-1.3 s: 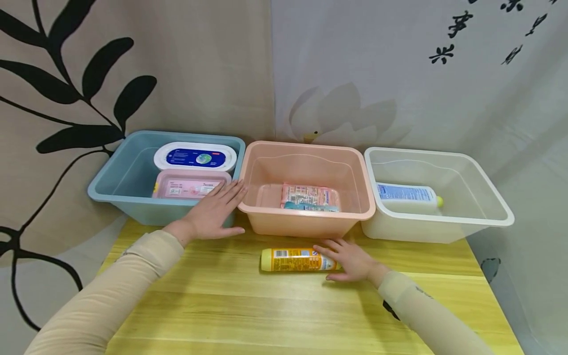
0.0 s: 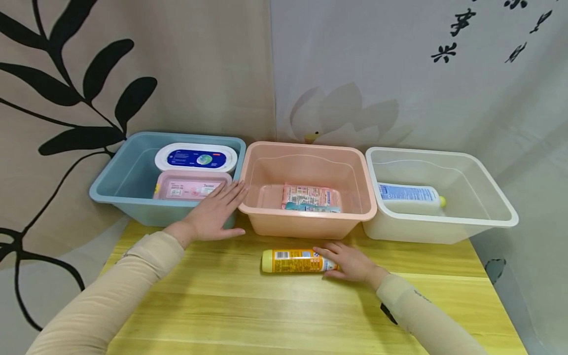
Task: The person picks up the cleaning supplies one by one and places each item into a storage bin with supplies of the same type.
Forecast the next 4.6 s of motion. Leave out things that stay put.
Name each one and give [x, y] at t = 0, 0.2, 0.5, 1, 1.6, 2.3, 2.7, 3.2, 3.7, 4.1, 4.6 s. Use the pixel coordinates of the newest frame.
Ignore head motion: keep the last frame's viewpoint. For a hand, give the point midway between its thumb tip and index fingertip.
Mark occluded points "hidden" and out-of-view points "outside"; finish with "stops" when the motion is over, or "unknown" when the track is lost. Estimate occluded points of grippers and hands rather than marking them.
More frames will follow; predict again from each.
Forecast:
yellow cleaner bottle: [302, 261] [302, 261] [301, 261] [311, 262] [335, 260] [368, 248] [390, 238] [427, 207] [435, 191] [430, 186] [415, 187]
right hand: [313, 262] [313, 262] [313, 262] [323, 266] [349, 266] [385, 259] [410, 252] [445, 224] [450, 206] [442, 196] [427, 194]

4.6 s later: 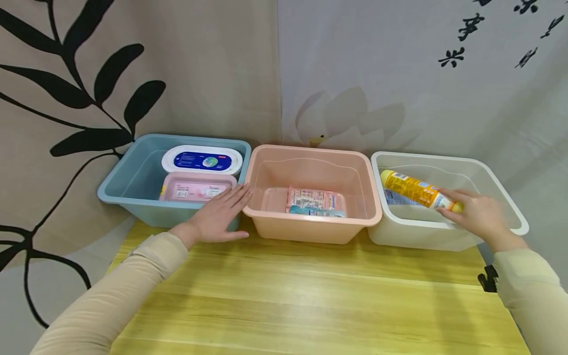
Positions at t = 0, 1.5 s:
yellow cleaner bottle: [422, 192] [405, 196]
right hand: [433, 199] [418, 194]

